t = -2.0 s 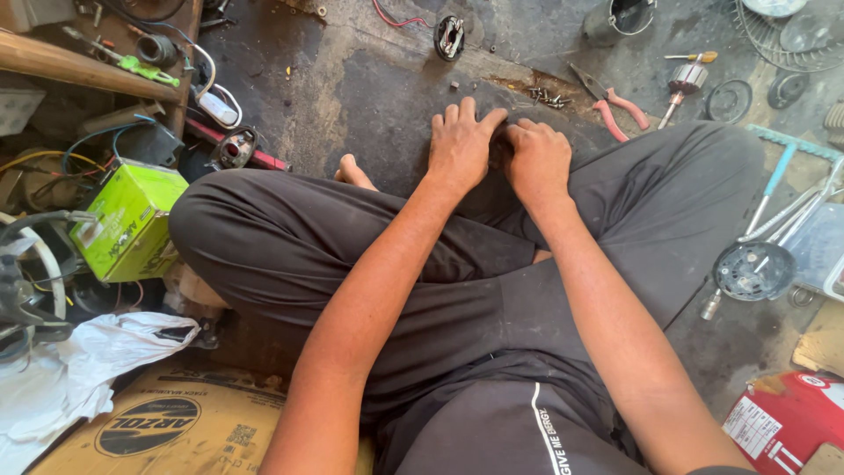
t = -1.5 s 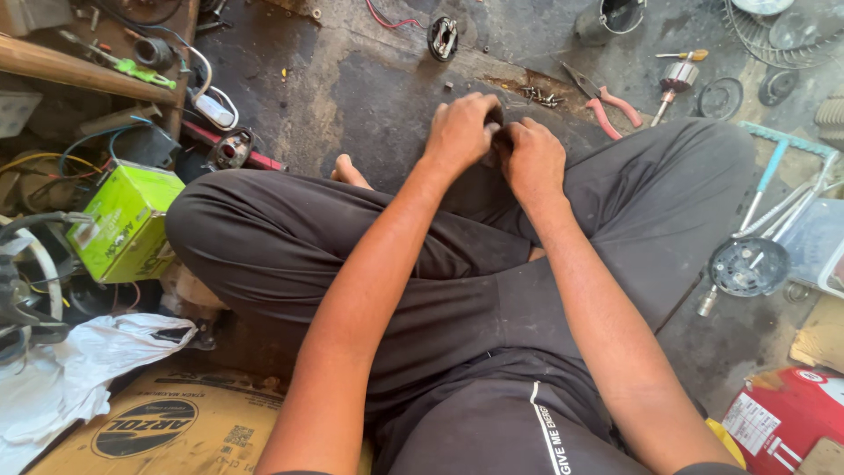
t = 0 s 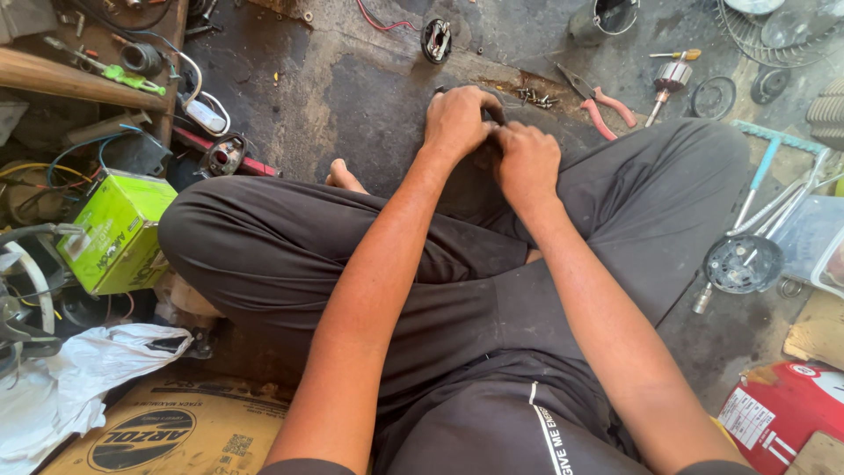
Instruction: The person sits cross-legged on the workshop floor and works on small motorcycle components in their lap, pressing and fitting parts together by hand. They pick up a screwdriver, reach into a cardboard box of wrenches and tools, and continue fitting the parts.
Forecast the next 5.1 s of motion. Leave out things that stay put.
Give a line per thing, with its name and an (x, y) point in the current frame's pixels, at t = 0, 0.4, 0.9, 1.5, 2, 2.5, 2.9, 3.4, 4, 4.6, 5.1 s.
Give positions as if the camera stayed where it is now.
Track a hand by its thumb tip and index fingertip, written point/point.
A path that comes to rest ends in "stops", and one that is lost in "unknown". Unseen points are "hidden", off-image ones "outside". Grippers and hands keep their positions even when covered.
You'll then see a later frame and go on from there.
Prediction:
left hand: (496, 126)/(497, 116) (490, 124)/(490, 111) (487, 127)/(489, 113) (486, 127)/(489, 114) (486, 129)/(487, 115) (487, 126)/(482, 107) (489, 124)/(481, 105) (484, 127)/(451, 112) (484, 129)/(450, 118) stops

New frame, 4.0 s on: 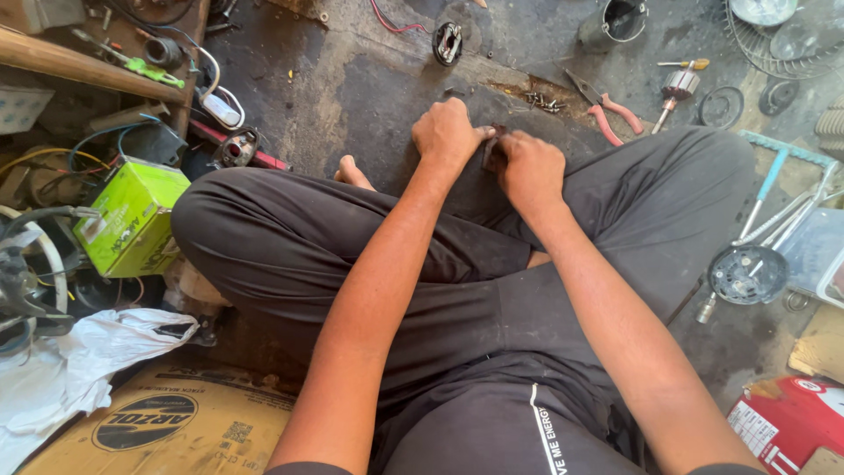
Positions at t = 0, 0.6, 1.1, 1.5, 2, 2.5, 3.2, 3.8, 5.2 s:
left hand: (493, 132)/(459, 121) (492, 132)/(459, 121) (491, 133)/(461, 122) (491, 131)/(461, 124) (492, 132)/(460, 131) (492, 132)/(461, 131) (491, 132)/(459, 132) (493, 131)/(462, 130) (488, 121)/(490, 107)

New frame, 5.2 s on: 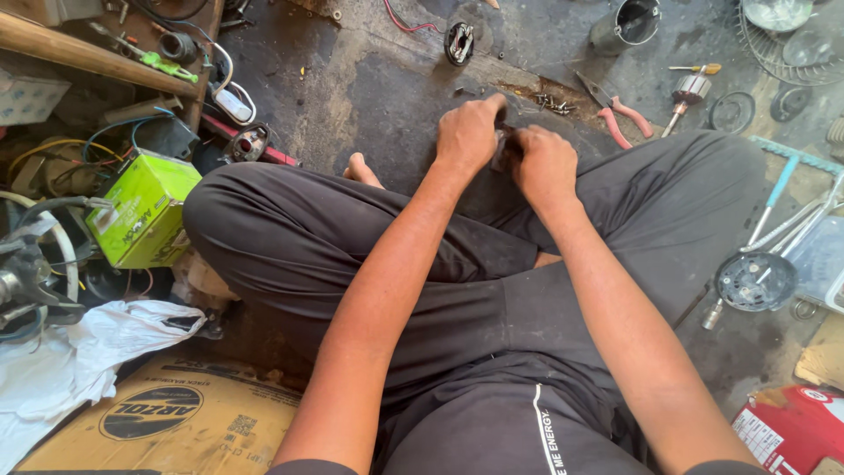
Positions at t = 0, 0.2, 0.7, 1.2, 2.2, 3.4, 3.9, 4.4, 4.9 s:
round black motor brush holder with red wire: (459, 44) (459, 44) (459, 44) (459, 44) (459, 44) (459, 44) (467, 47) (574, 213) (580, 221)
small dark carbon brush: hidden hidden hidden hidden (584, 135) (559, 128) (557, 130) (598, 214) (611, 225)
left hand: (497, 123)/(499, 108) (502, 130)/(504, 118) (485, 127)/(479, 120) (489, 127)/(486, 114) (563, 129)/(567, 122) (513, 99)/(505, 79) (461, 66)/(476, 19) (555, 236)/(567, 188) (559, 242)/(570, 197)
right hand: (510, 153)/(515, 147) (508, 149)/(512, 143) (500, 156)/(506, 153) (499, 152)/(504, 148) (598, 141)/(588, 141) (571, 125)/(568, 120) (565, 131)/(564, 116) (606, 222)/(611, 207) (615, 234)/(623, 226)

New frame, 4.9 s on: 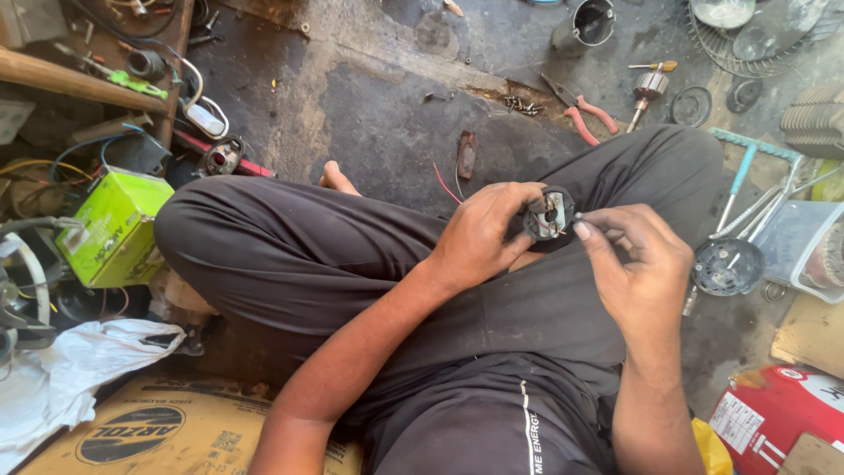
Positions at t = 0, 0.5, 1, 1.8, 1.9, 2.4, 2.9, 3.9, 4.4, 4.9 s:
left hand: (532, 238)/(538, 193) (550, 247)/(573, 209) (542, 253)/(568, 220) (537, 242)/(557, 209) (537, 236)/(555, 207) (534, 248)/(545, 206) (535, 245)/(542, 209) (535, 248)/(534, 213) stops
right hand: (583, 226)/(589, 217) (572, 235)/(581, 227) (571, 234)/(576, 229) (569, 226)/(574, 226) (560, 223)/(565, 223) (555, 223)/(561, 223) (553, 222)/(560, 221) (553, 227)/(552, 219) (550, 218)/(552, 218) (549, 217)/(551, 218)

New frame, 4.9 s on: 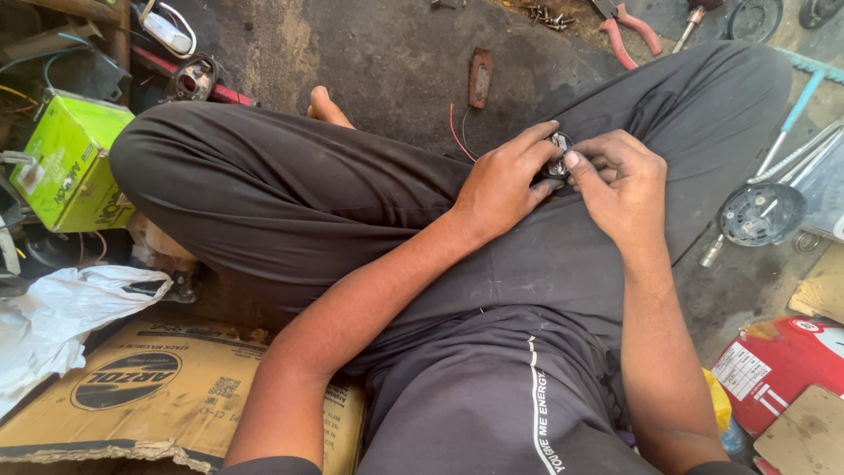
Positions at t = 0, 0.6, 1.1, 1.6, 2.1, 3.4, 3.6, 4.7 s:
round black motor brush holder with red wire: (558, 156) (554, 160) (484, 42) outside hidden outside stops
flat rusty brown file piece: (480, 78) (480, 78) (480, 78) (480, 78) (444, 49) outside outside (488, 70)
small dark carbon brush: hidden hidden (598, 132) (569, 90) (556, 94) (546, 91) (549, 94) hidden
left hand: (553, 190)/(555, 151) (552, 189)/(554, 140) (482, 81)/(473, 15) outside (441, 20)/(413, 6) outside outside (478, 56)/(490, 31)
right hand: (572, 153)/(574, 154) (568, 153)/(572, 147) (616, 130)/(611, 130) (589, 82)/(585, 81) (574, 86)/(572, 88) (563, 84)/(560, 86) (566, 84)/(563, 85) (502, 68)/(498, 54)

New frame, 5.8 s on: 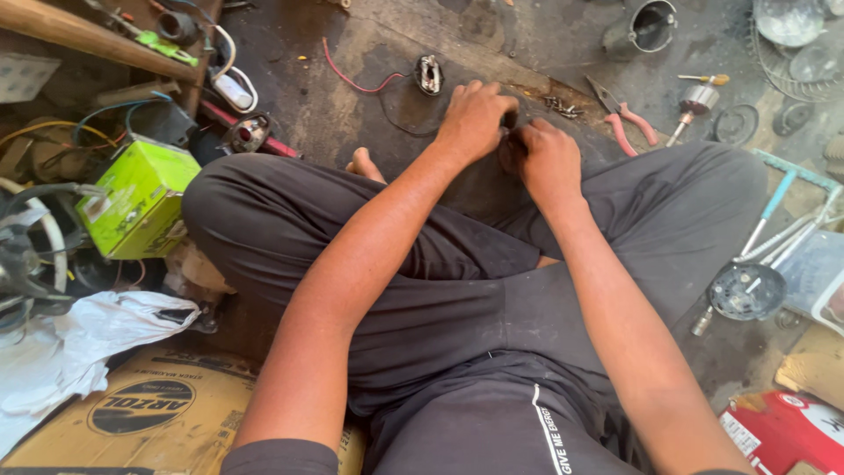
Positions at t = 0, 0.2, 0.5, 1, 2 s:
right hand: (512, 144)/(516, 141) (513, 156)/(515, 153) (510, 153)/(518, 149) (506, 160)/(514, 158) (506, 152)/(509, 152)

